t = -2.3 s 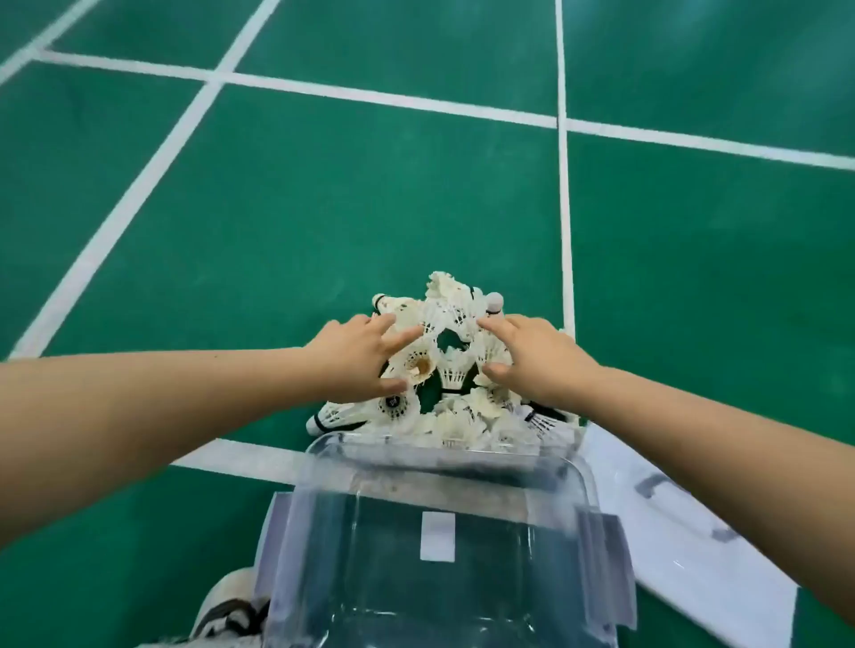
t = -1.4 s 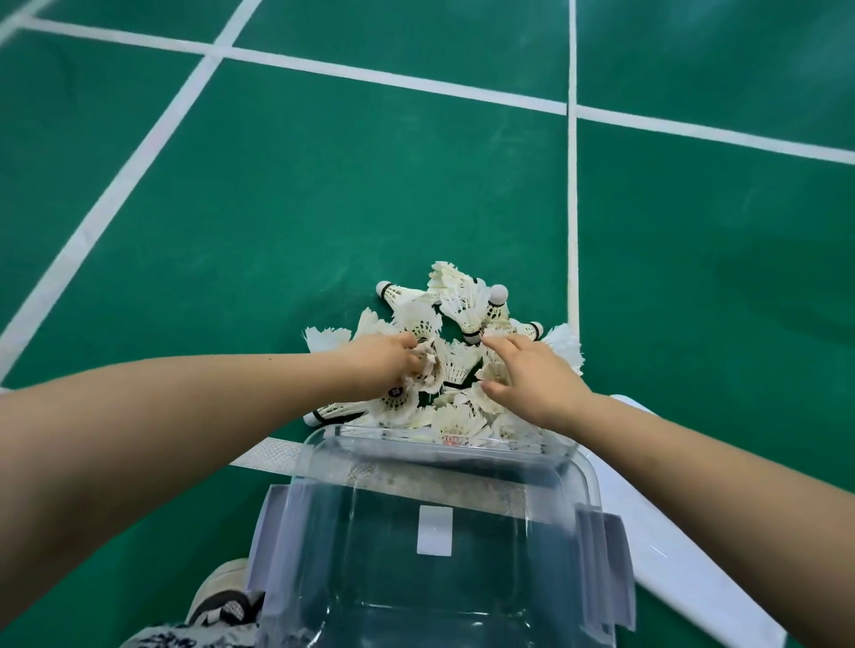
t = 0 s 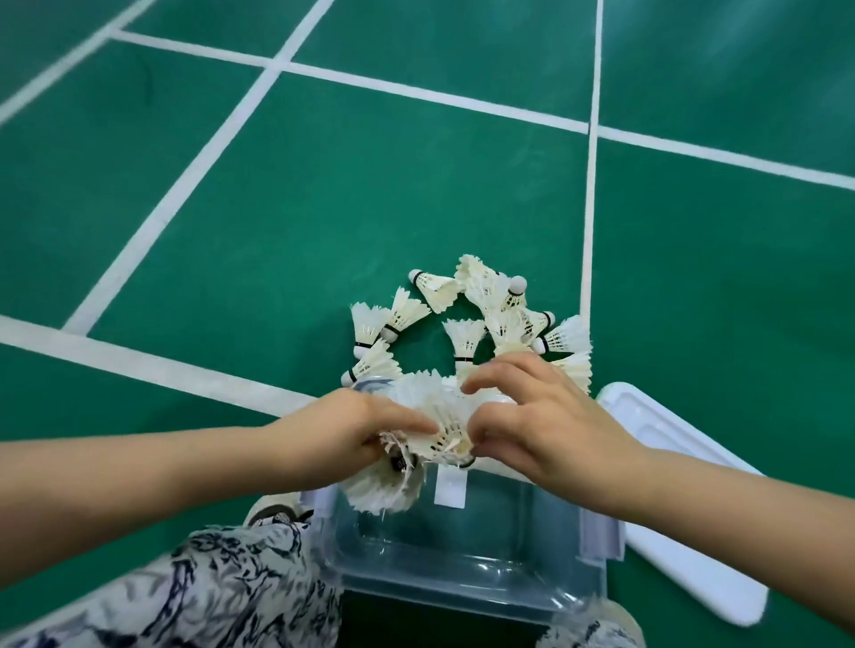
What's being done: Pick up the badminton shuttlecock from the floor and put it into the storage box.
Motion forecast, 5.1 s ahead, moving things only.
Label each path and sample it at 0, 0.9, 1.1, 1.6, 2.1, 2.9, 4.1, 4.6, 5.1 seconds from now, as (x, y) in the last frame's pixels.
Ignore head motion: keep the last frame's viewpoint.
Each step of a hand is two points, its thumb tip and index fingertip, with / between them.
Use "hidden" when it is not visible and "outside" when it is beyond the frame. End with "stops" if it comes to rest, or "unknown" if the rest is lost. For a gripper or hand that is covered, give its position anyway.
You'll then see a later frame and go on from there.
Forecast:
white feather shuttlecock: (452, 425) (430, 464) (414, 445) (417, 447) hidden hidden hidden hidden hidden
white feather shuttlecock: (412, 394) (393, 381) (389, 372) (402, 383) (440, 437) (460, 460) hidden hidden (434, 446)
cream feather shuttlecock: (383, 486) (356, 460) (355, 451) (361, 461) (394, 514) (373, 483) (397, 493) (454, 488) (482, 463)
white feather shuttlecock: (397, 454) (363, 436) (363, 424) (373, 433) (407, 485) (386, 454) (402, 467) (406, 469) (394, 448)
left hand: (383, 437)/(448, 420) (343, 412)/(397, 391) (338, 405)/(393, 381) (351, 411)/(405, 393) (389, 454)/(452, 451) (361, 436)/(413, 427) (399, 449)/(420, 442) (415, 444)/(414, 438) (386, 416)/(383, 419)
right hand: (470, 440)/(475, 437) (447, 466)/(452, 475) (424, 447)/(429, 451) (419, 437)/(434, 432) (448, 469)/(444, 444) (479, 461)/(478, 477) (451, 540)/(425, 475) (478, 514)/(488, 505) (507, 464)/(497, 480)

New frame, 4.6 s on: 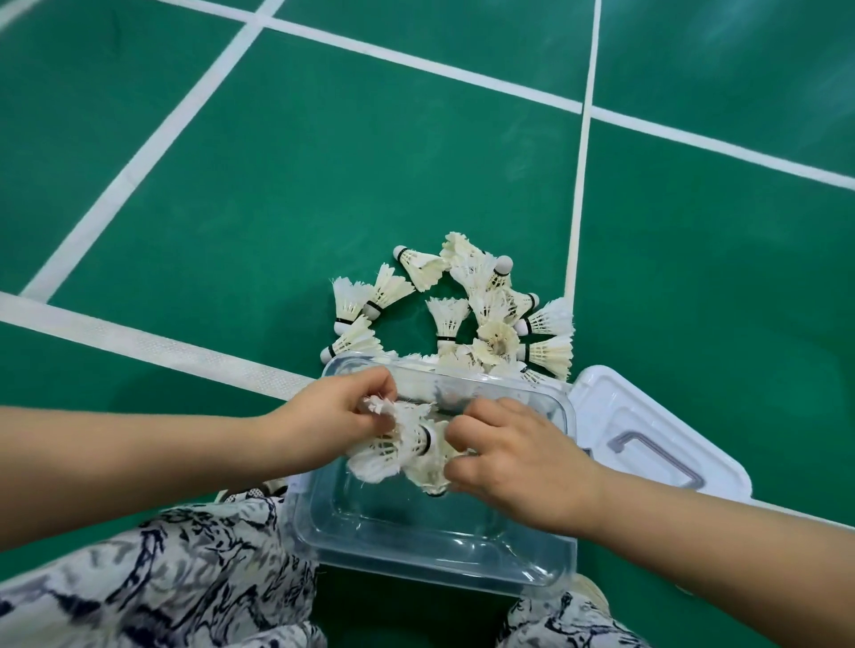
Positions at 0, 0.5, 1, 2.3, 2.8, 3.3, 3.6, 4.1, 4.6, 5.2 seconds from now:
cream feather shuttlecock: (432, 464) (461, 441) (430, 427) stops
white feather shuttlecock: (383, 444) (372, 424) (378, 410) (490, 438) (479, 437) (469, 434) (456, 429) stops
yellowed feather shuttlecock: (496, 343) (496, 343) (496, 343) (496, 343) (496, 343) (496, 343) (496, 343) (496, 343) (500, 336) (505, 328)
left hand: (393, 420)/(392, 414) (365, 391)/(362, 394) (367, 377)/(365, 378) (405, 449)/(406, 453) (402, 444)/(402, 445) (399, 449)/(418, 430) (395, 456)/(424, 434) (459, 366)/(477, 357) (467, 348)/(479, 292) (439, 336)/(441, 344)
right hand: (455, 490)/(465, 481) (485, 442)/(475, 457) (445, 433)/(442, 429) (508, 432)/(499, 452) (470, 418)/(483, 447) (488, 430)/(484, 429) (456, 425)/(456, 422) (473, 369)/(468, 373) (496, 336)/(491, 325) (524, 333)/(515, 339)

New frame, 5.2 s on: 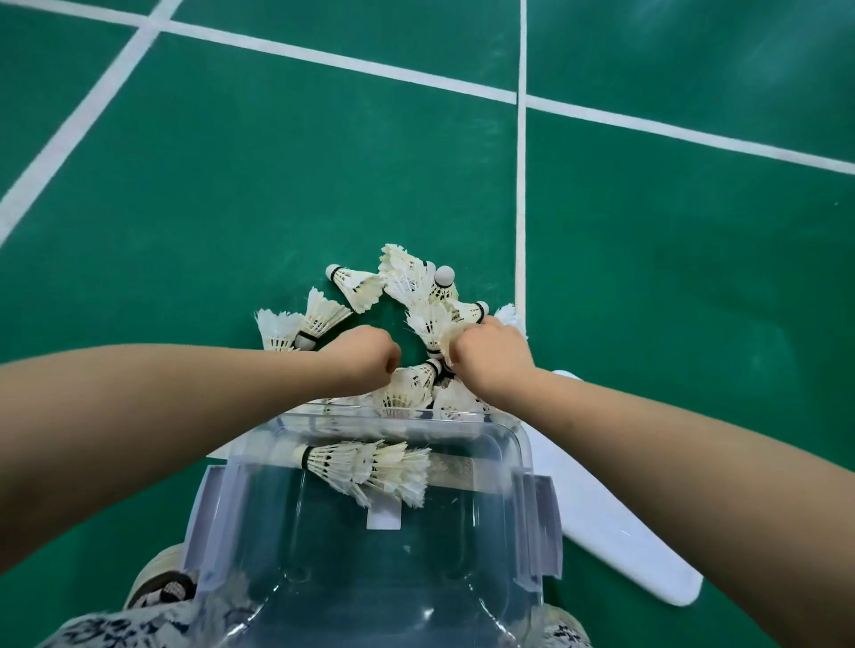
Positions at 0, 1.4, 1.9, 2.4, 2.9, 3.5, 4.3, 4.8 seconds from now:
yellowed feather shuttlecock: (452, 347) (452, 467) (437, 482) (434, 476) stops
shuttlecock with red inner cork: hidden (333, 472) (324, 476) (324, 502) (323, 524) (326, 542) (355, 578) (313, 563)
white feather shuttlecock: hidden (339, 404) (335, 410) (339, 426) (338, 450) (337, 452) (335, 454) (309, 454)
left hand: (382, 364)/(384, 372) (328, 421)/(317, 423) (322, 426)/(309, 426) (326, 453)/(316, 453) (329, 471)/(319, 473) (334, 473)/(319, 488) (305, 461)/(321, 473) (277, 469)/(309, 472)
right hand: (473, 350)/(464, 358) (458, 476)/(455, 481) (459, 474)/(444, 467) (469, 469)/(444, 461) (457, 487)/(443, 463) (388, 566)/(342, 534) (380, 569)/(381, 586) (329, 563)/(333, 573)

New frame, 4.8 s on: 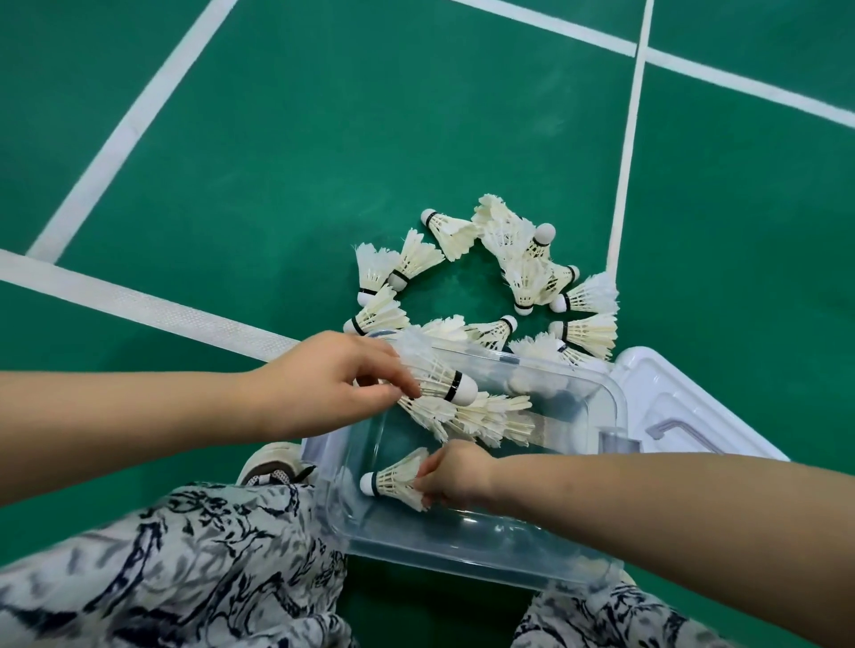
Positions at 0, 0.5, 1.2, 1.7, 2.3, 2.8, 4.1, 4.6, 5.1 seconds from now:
white feather shuttlecock: (438, 378) (454, 422) (482, 480) (435, 492) (429, 485) stops
cream feather shuttlecock: (415, 258) (415, 258) (415, 258) (415, 258) (415, 258) (415, 258) (449, 333) (485, 483) (455, 479)
white feather shuttlecock: (374, 270) (374, 270) (374, 270) (374, 270) (374, 270) (374, 270) (442, 273) (444, 390) (451, 406)
left hand: (409, 386)/(431, 396) (446, 411)/(443, 424) (451, 417)/(459, 426) (427, 413)/(436, 426) (433, 379)/(438, 392) (396, 295)/(412, 238) (442, 368)/(442, 321) (452, 442)/(485, 376) (456, 433)/(489, 404)
right hand: (408, 485)/(414, 493) (480, 401)/(482, 382) (493, 473)/(505, 497) (459, 501)/(454, 525) (461, 436)/(451, 429) (475, 302)/(454, 306) (476, 351)/(485, 312) (497, 495)/(517, 500) (468, 489)/(487, 514)

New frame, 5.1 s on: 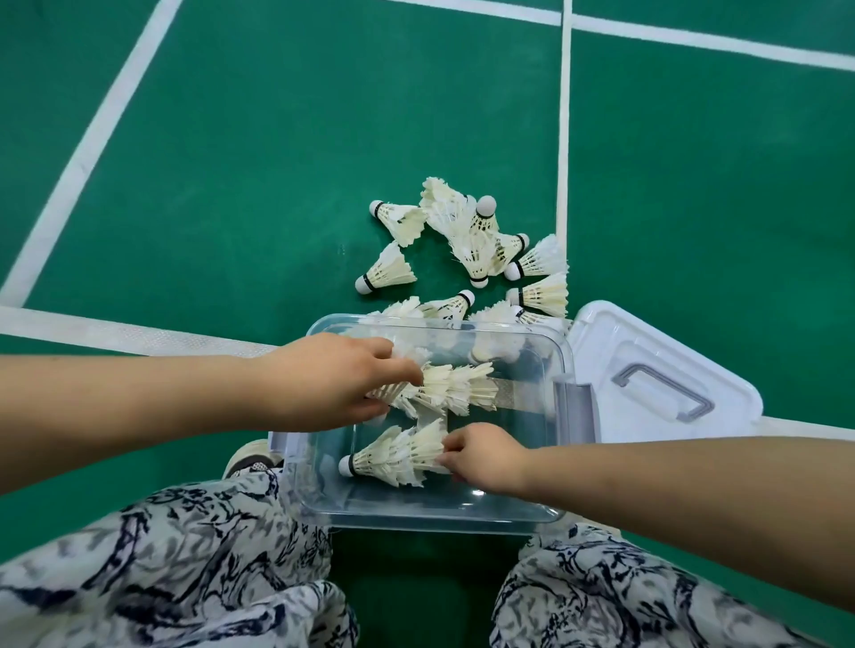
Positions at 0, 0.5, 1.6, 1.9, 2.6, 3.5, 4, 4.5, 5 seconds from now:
white feather shuttlecock: (397, 374) (418, 396) (449, 447) (450, 455) (457, 450) stops
cream feather shuttlecock: hidden hidden hidden hidden hidden hidden (363, 305) (399, 259) (443, 334)
cream feather shuttlecock: (386, 271) (386, 271) (386, 271) (386, 271) hidden (401, 288) (398, 259) (435, 179) (461, 230)
nested bunch of cream shuttlecocks: (399, 315) (399, 315) (399, 315) (399, 315) (399, 315) (409, 312) (412, 274) (456, 197) (489, 251)
left hand: (404, 399)/(435, 368) (403, 412)/(459, 353) (424, 418)/(467, 358) (407, 454)/(452, 409) (446, 267)/(454, 239) (399, 330)/(417, 287) (397, 299)/(408, 240) (438, 236)/(440, 151) (478, 277)/(452, 207)
right hand: (439, 456)/(456, 475) (426, 415)/(431, 399) (461, 443)/(462, 454) (476, 461)/(469, 479) (481, 274)/(464, 279) (480, 268)/(470, 272) (487, 272)/(476, 276) (465, 262)/(484, 203) (460, 329)/(461, 321)

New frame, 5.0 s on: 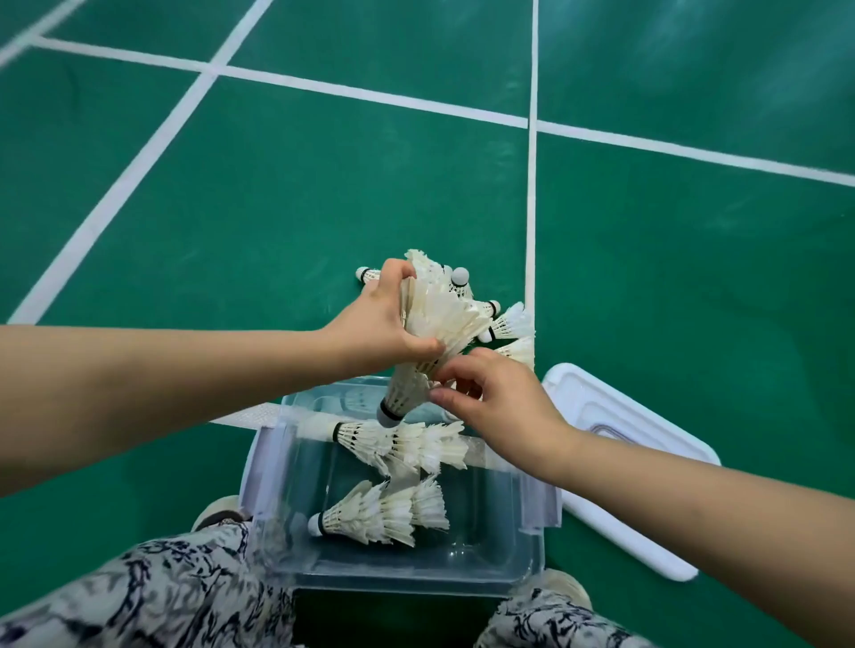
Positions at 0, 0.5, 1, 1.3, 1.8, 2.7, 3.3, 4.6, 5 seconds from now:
cream feather shuttlecock: (406, 391) (396, 454) (470, 470) (450, 480) (445, 514) (460, 523) stops
cream feather shuttlecock: (423, 302) (418, 280) (392, 378) (392, 396) (375, 406) (396, 419) (403, 435) (446, 470) (448, 465)
nested bunch of cream shuttlecocks: (446, 321) (440, 301) (421, 407) (416, 446) (395, 456) (423, 448) (453, 460) (491, 420) (482, 435)
left hand: (442, 340)/(420, 280) (442, 313)/(411, 253) (399, 440)/(403, 366) (382, 472)/(401, 398) (362, 482)/(382, 406) (413, 477)/(396, 396) (404, 447)/(399, 455) (443, 475)/(432, 494) (448, 424)/(441, 383)
right hand: (423, 387)/(426, 380) (408, 434)/(403, 430) (473, 468)/(484, 485) (471, 483)/(478, 501) (479, 516)/(469, 533) (403, 500)/(417, 428) (435, 489)/(440, 448) (480, 440)/(478, 407) (461, 464)/(466, 420)

